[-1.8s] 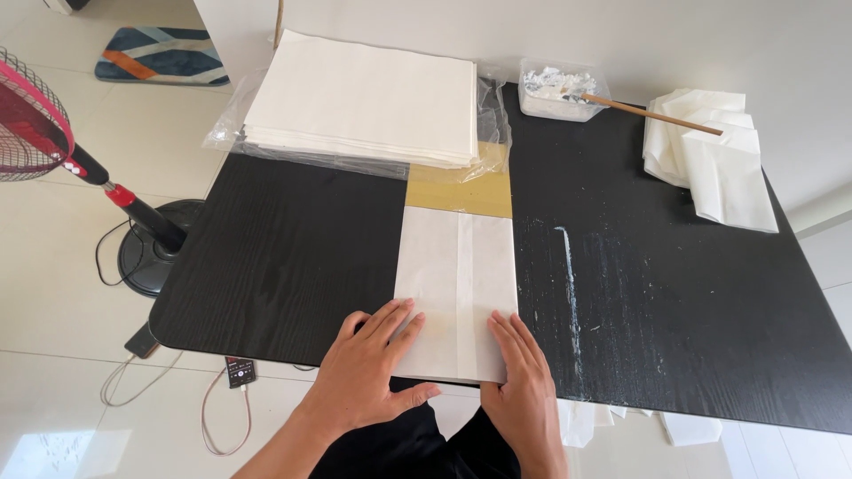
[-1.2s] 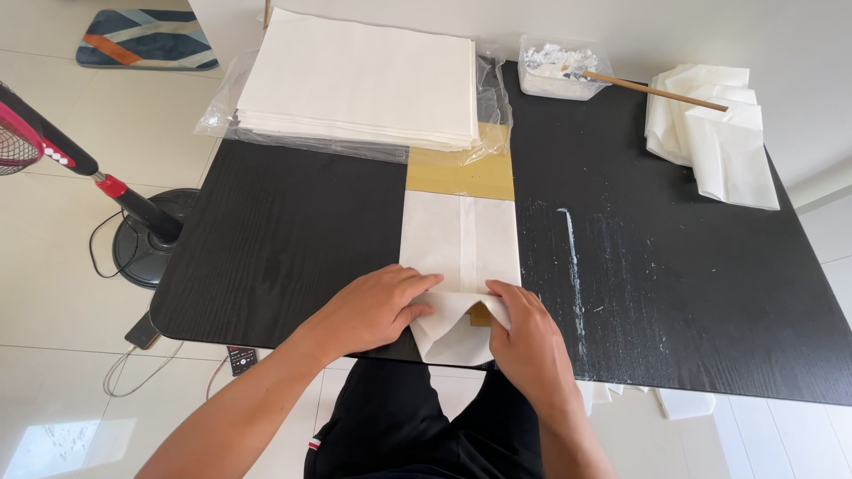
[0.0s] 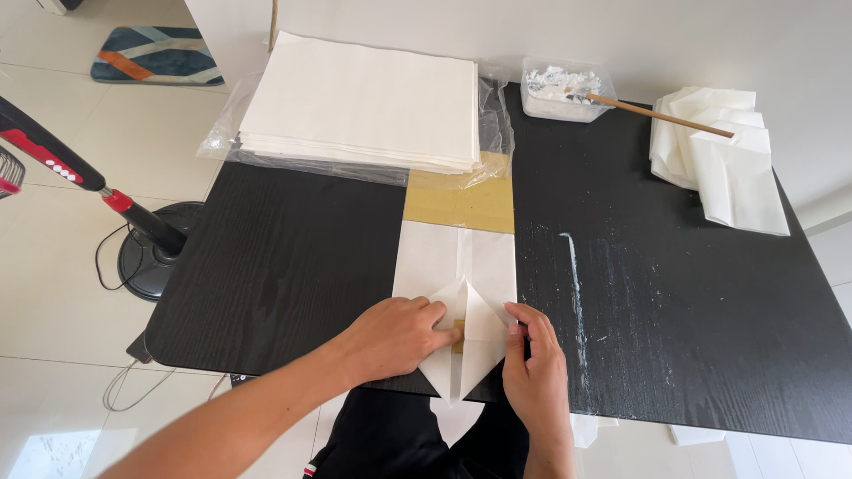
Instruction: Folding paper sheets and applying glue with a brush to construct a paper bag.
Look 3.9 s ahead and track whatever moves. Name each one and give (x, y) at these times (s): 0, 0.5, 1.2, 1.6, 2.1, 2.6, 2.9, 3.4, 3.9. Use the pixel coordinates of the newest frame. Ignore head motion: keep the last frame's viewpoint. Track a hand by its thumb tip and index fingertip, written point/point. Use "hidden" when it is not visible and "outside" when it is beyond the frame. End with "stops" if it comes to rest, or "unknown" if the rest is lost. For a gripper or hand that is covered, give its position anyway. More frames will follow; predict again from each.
left hand: (430, 332)/(457, 333) (456, 330)/(436, 332) (452, 328)/(462, 299) (450, 317)/(459, 286) (450, 298)/(446, 297) (446, 303)/(460, 295) (455, 297)/(463, 293) (472, 282)/(469, 289) (470, 278)/(459, 282)
right hand: (516, 329)/(506, 309) (524, 325)/(504, 305) (489, 332)/(486, 301) (489, 332)/(486, 302) (486, 333)/(492, 301) stops

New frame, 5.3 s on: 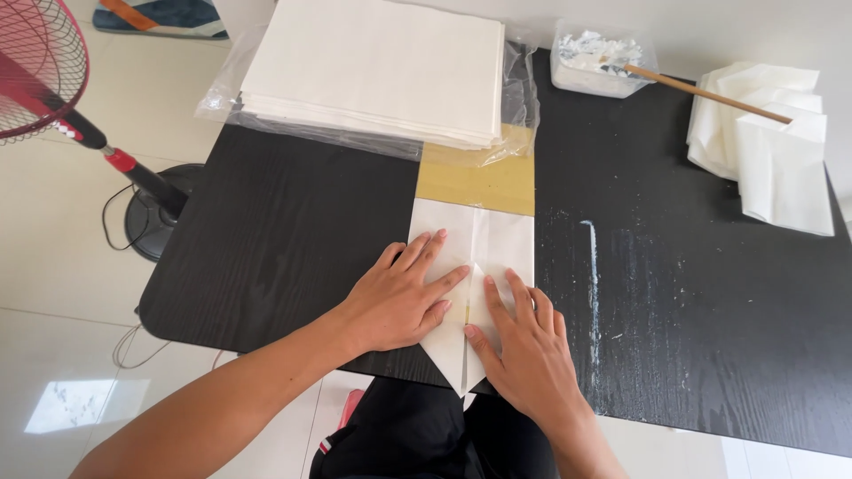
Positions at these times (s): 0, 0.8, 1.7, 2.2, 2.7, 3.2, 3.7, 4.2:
left hand: (449, 304)/(467, 266) (452, 305)/(464, 264) (459, 366)/(452, 285) (468, 382)/(456, 268) (457, 370)/(469, 249) (459, 391)/(475, 246) (459, 390)/(456, 264) (424, 327)/(429, 290)
right hand: (469, 331)/(488, 280) (472, 319)/(476, 270) (486, 368)/(511, 312) (472, 377)/(510, 295) (471, 357)/(479, 257) (462, 391)/(477, 248) (464, 378)/(485, 267) (511, 342)/(509, 300)

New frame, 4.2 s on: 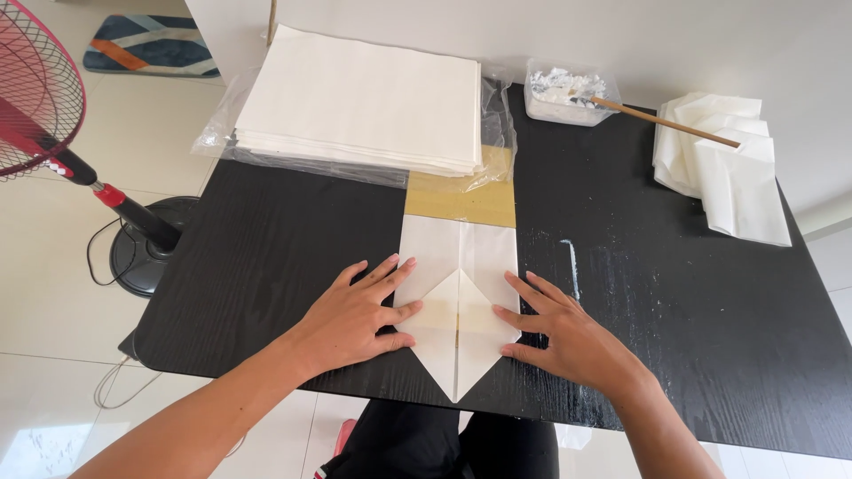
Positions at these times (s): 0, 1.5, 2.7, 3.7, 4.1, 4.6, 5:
white paper bag: (458, 302) (459, 298) (457, 300) (456, 305) (453, 333) stops
yellow cardboard template: (461, 194) (461, 194) (461, 194) (460, 198) (461, 217) stops
left hand: (414, 345)/(418, 309) (455, 396)/(445, 275) (440, 308)/(434, 314) (449, 411)/(457, 330) (434, 418)/(449, 374) (430, 417)/(425, 410) (424, 410)/(418, 415)
right hand: (498, 356)/(495, 316) (454, 399)/(473, 283) (480, 320)/(472, 318) (482, 380)/(455, 341) (476, 424)/(454, 389) (471, 422)/(457, 409) (467, 429)/(461, 417)

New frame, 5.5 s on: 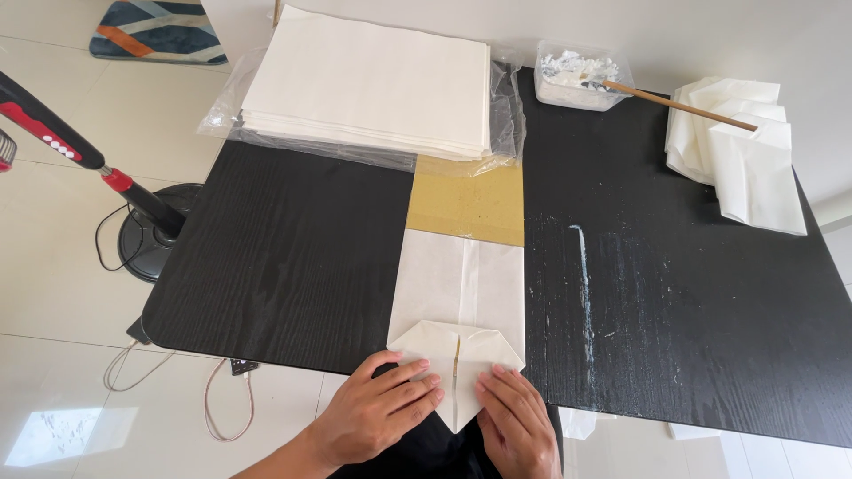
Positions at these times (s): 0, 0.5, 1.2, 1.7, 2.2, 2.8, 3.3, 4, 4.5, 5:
white paper bag: (459, 321) (460, 319) (460, 312) (460, 293) (459, 285) (459, 283) (465, 282) (474, 264) (471, 263) (468, 255)
wooden glue brush: (672, 104) (672, 104) (672, 104) (672, 104) (672, 104) (672, 104) (672, 104) (677, 82) (693, 60) (710, 30)
left hand: (430, 398)/(439, 394) (435, 403)/(442, 399) (456, 352)/(431, 300) (459, 324)/(449, 293) (439, 320)/(448, 322) (440, 343)/(460, 315) (455, 343)/(468, 290) (469, 313)/(475, 285) (458, 308)/(473, 287) (460, 290)/(469, 287)
right hand: (484, 398)/(476, 387) (484, 400)/(483, 392) (469, 364)/(503, 331) (466, 333)/(472, 295) (468, 330)/(465, 328) (460, 355)/(456, 315) (653, 167)/(649, 157) (691, 115)/(733, 102) (708, 69)/(723, 67) (723, 63)/(770, 37)

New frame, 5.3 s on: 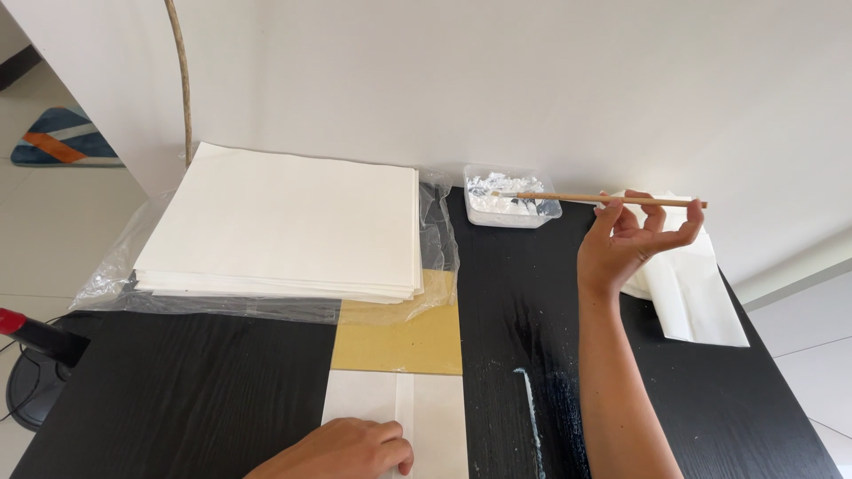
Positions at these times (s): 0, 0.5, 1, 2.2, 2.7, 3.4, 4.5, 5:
white paper bag: (397, 426) (395, 423) (394, 417) outside stops
wooden glue brush: (599, 200) (561, 205) (532, 228) (533, 334) (446, 361) (453, 354) (452, 341) (429, 367)
left hand: outside outside outside outside (378, 471)/(376, 475) outside stops
right hand: (622, 205)/(690, 200) (573, 208)/(592, 207) (521, 221)/(518, 219) (498, 402)/(499, 368) (421, 427)/(411, 415) (418, 420)/(414, 410) (417, 405)/(413, 383) (401, 436)/(394, 414)

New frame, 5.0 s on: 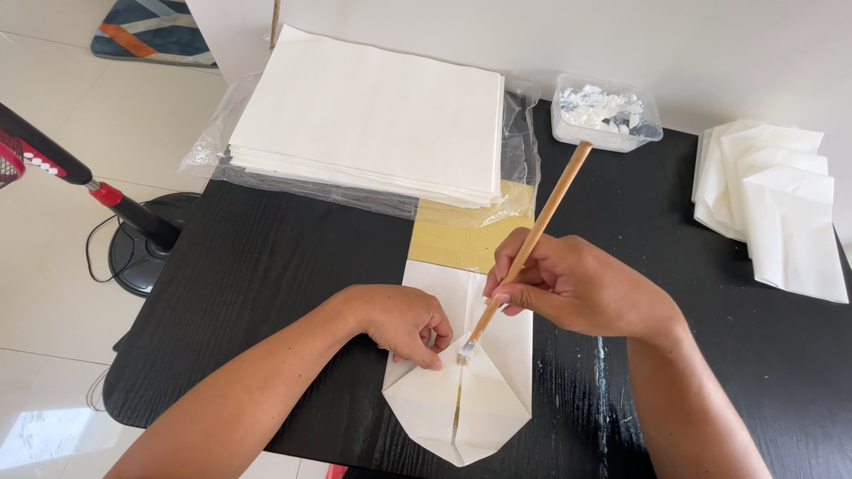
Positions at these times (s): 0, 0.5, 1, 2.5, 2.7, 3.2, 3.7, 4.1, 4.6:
wooden glue brush: (526, 250) (583, 233) (596, 215) (526, 252) (559, 230) (547, 241) (560, 240) (668, 243) (680, 454)
right hand: (500, 301)/(493, 283) (540, 289)/(539, 275) (546, 267)/(541, 250) (501, 302)/(496, 284) (522, 278)/(516, 263) (516, 286)/(518, 282) (522, 289)/(523, 285) (585, 295)/(580, 259) (600, 409)/(601, 401)

